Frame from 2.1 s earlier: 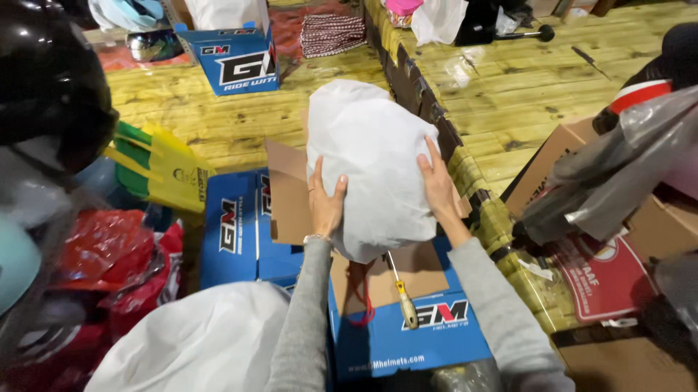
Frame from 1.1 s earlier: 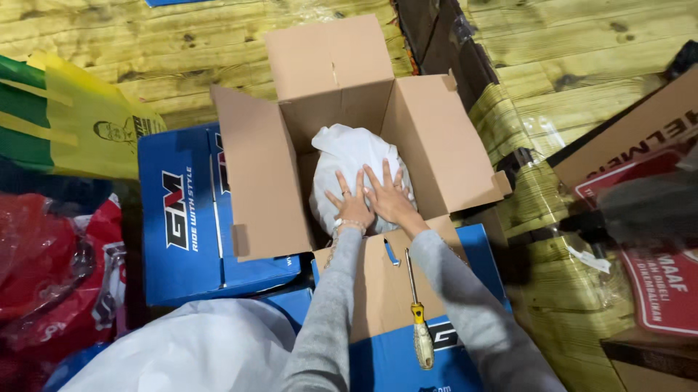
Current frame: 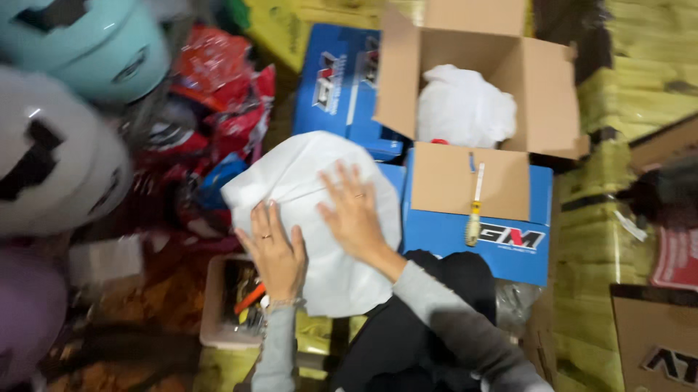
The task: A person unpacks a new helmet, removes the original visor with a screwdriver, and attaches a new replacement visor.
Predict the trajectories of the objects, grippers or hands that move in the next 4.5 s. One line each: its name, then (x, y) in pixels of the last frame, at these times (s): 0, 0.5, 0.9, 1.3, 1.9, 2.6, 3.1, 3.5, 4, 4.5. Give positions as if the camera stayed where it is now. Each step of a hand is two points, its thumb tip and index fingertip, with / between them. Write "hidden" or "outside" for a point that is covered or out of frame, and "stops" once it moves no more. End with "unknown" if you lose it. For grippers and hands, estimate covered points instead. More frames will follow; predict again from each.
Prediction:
helmet in white cloth bag: (316, 221) (319, 218) (317, 221) (368, 183) (569, 125) (570, 45) (507, 43) (536, 41) stops
blue GM cardboard helmet box: (471, 98) (471, 98) (471, 98) (471, 98) (471, 98) (471, 98) (471, 98) (472, 100) (476, 93) (493, 83)
left hand: (299, 233)/(275, 208) (250, 211)/(237, 199) (250, 208)/(246, 198) (321, 178)/(290, 162) (574, 152)/(491, 92) (542, 48)/(489, 18) (476, 24)/(456, 16) (430, 142)/(424, 121) (428, 180)/(409, 162) (446, 145)/(422, 109)
right hand: (320, 212)/(320, 181) (319, 210)/(354, 181) (343, 207)/(368, 189) (427, 152)/(438, 131) (691, 102)/(679, 71) (628, 23)/outside (507, 42)/(528, 22) (521, 121)/(533, 111) (497, 199)/(516, 186) (514, 177)/(546, 149)

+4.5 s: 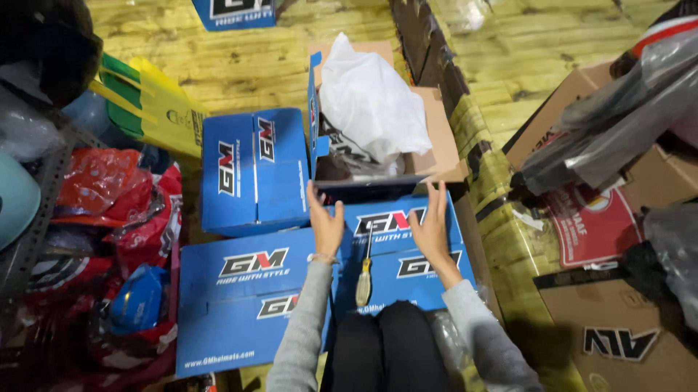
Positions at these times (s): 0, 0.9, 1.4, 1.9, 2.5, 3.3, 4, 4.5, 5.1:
blue GM cardboard helmet box: (376, 136) (373, 130) (377, 131) (393, 139) (387, 143) (373, 143) stops
left hand: (341, 203)/(310, 178) (347, 184)/(340, 149) (345, 164)/(324, 151) (360, 175)/(343, 162) (300, 319)/(275, 298) (323, 363)/(277, 336) stops
right hand: (412, 216)/(426, 186) (445, 151)/(453, 149) (426, 155)/(435, 148) (449, 172)/(461, 165) (441, 206)/(466, 176) (253, 242)/(240, 227) (264, 216)/(257, 216) (267, 219)/(250, 215) (277, 197)/(274, 200)

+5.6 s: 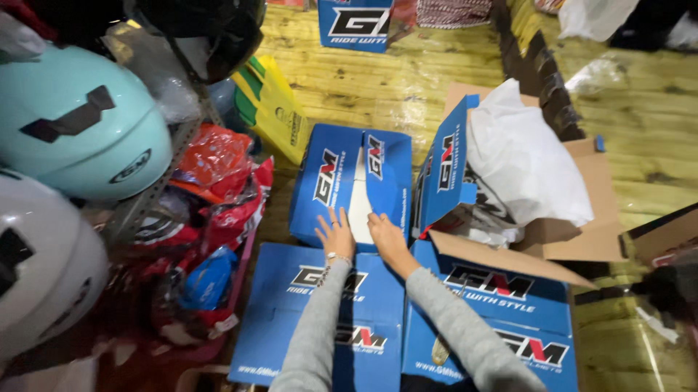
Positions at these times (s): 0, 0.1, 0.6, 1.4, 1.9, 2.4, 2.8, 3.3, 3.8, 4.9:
dark tinted GM visor: hidden hidden hidden hidden hidden hidden (376, 183) (376, 183) (354, 204) (346, 203)
left hand: (352, 235)/(341, 207) (344, 227)/(338, 201) (346, 209)/(353, 201) (280, 183)/(280, 184) (269, 231)/(261, 220) (366, 197)/(354, 179) (360, 186)/(348, 196) (361, 300)/(346, 272) stops
right hand: (372, 226)/(368, 232) (371, 228)/(367, 234) (373, 228)/(370, 235) (370, 227)/(367, 231) (436, 219)/(436, 219) (423, 223)/(423, 219) (420, 217)/(420, 216) (412, 220)/(412, 206) (372, 181)/(379, 179) (341, 175)/(350, 173)

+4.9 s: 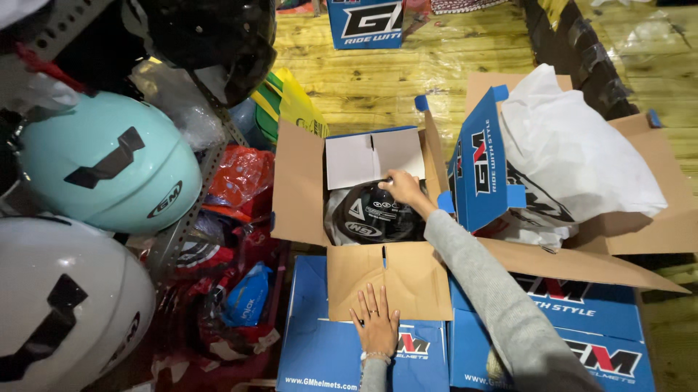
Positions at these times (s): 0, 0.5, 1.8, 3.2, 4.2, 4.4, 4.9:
blue GM cardboard helmet box: (374, 198) (371, 207) (386, 213) (386, 213) (367, 205) (377, 202) (377, 201)
dark tinted GM visor: (376, 215) (355, 181) (643, 324) (578, 298) (583, 303) stops
left hand: (401, 309)/(384, 283) (402, 310)/(384, 282) (547, 346)/(565, 334) (490, 313)/(494, 273) (406, 348)/(386, 320) stops
right hand: (369, 186)/(378, 182) (356, 144)/(365, 140) outside (589, 318)/(618, 302) (400, 246)/(401, 241) (453, 212)/(458, 217) (402, 229)/(366, 235)

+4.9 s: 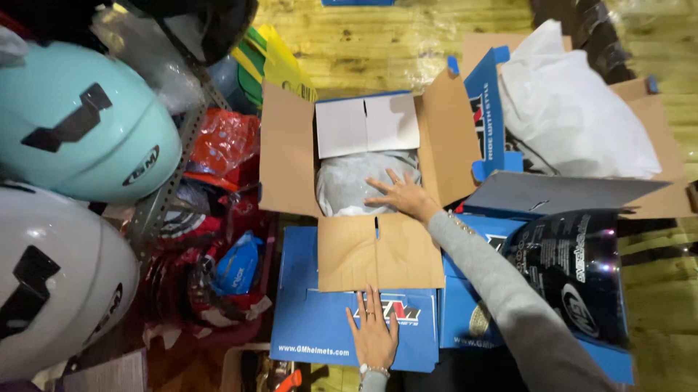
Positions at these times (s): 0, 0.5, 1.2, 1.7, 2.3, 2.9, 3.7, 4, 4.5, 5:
blue GM cardboard helmet box: (369, 169) (366, 167) (368, 174) (368, 173) (369, 182) (357, 156) stops
white helmet bag with red drawstring: (363, 183) (362, 179) (365, 185) (363, 165) (375, 151) (375, 239) (401, 314) (406, 352) (410, 330) (422, 351)
left hand: (396, 317)/(376, 290) (394, 315)/(375, 289) (395, 230)/(361, 205) (396, 234)/(347, 202) (400, 218)/(355, 200) (322, 270)/(324, 245) outside/(361, 342) outside/(369, 358) (456, 374)/(447, 362) (466, 377)/(450, 364)
right hand: (393, 197)/(356, 204) (366, 181)/(368, 183) (368, 194)/(361, 172) (382, 124)/(384, 127) (414, 106)/(413, 95) (454, 252)/(442, 220) (464, 279)/(458, 260) (444, 362)/(436, 346) (472, 360)/(464, 344) outside

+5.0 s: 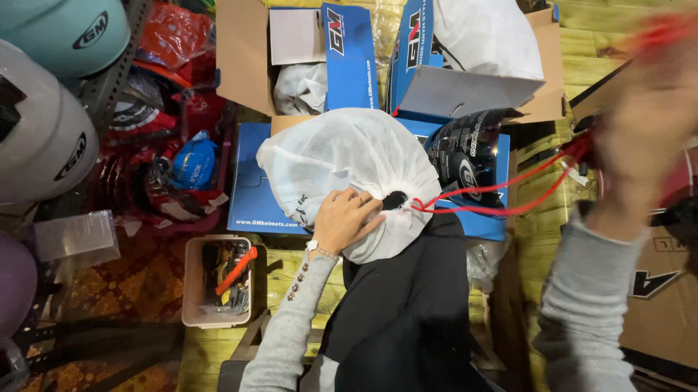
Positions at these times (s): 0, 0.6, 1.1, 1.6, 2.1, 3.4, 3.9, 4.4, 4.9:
white helmet bag with red drawstring: (349, 180) (338, 174) (343, 173) (339, 169) (335, 166) (348, 160) (345, 150) (306, 162) (337, 159)
light blue helmet: hidden hidden (362, 177) (359, 179) (362, 161) (356, 173) (359, 155) (352, 158) (361, 174)
left hand: (386, 220)/(376, 213) (383, 222)/(389, 215) (338, 215)/(338, 218) (363, 215)/(357, 223) (382, 215)/(372, 224) (299, 170)/(285, 146) (299, 141)/(279, 115) (324, 128)/(319, 109) (301, 137)/(300, 130)
right hand: (588, 68)/(557, 69) (374, 205)/(361, 185) (393, 139)/(389, 135) (359, 163)/(344, 159) (343, 179)/(350, 181) (316, 198)/(313, 174) (299, 153)/(320, 138) (362, 126)/(357, 124) (409, 127)/(395, 130)

